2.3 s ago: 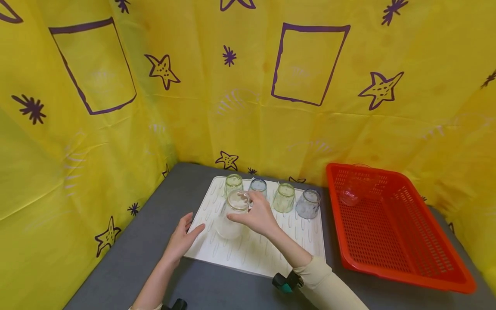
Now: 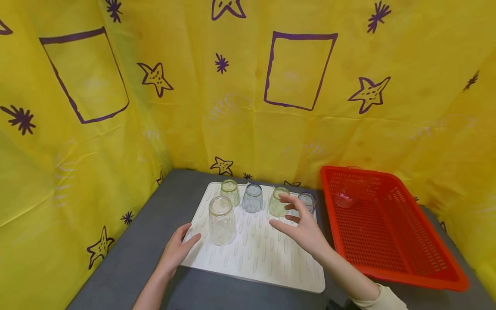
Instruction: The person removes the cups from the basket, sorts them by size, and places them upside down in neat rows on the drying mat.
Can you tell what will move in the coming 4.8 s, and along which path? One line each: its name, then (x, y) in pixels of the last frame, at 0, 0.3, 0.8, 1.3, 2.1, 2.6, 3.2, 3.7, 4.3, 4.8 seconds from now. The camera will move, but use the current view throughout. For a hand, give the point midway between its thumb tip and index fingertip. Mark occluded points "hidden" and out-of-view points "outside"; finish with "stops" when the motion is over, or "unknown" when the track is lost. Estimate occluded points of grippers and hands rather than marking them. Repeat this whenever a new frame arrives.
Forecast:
tall pink transparent cup: (349, 188) (349, 188) (349, 188) (349, 188) (349, 188) (351, 187) (354, 186) (360, 183) (349, 195) (321, 205)
right hand: (273, 209) (305, 196) (362, 170) (369, 177) (360, 183) (356, 182) (360, 181) (363, 178) (351, 189) (321, 200)

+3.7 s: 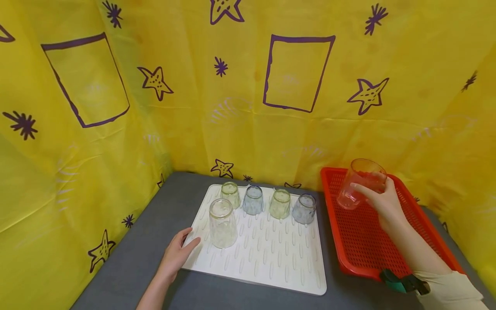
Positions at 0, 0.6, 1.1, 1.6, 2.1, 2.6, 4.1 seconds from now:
tall pink transparent cup: (360, 184) (349, 196) (320, 207) (296, 224) (279, 235) (273, 241) (270, 233)
left hand: (191, 236) (191, 233) (211, 236) (248, 237) (264, 236) (267, 238) (250, 231)
right hand: (363, 179) (351, 190) (321, 202) (295, 220) (277, 231) (272, 235) (278, 239)

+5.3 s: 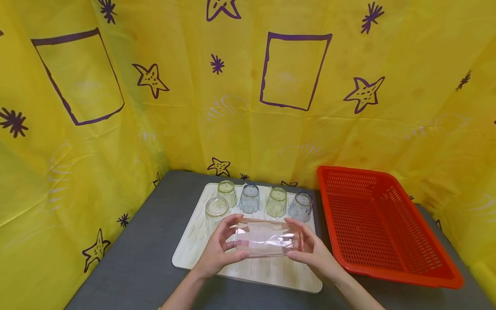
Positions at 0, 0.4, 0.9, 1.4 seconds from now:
tall pink transparent cup: (268, 238) (266, 236) (272, 227) (266, 225)
left hand: (242, 236) (241, 234) (217, 230) (182, 220)
right hand: (283, 237) (281, 236) (286, 221) (266, 216)

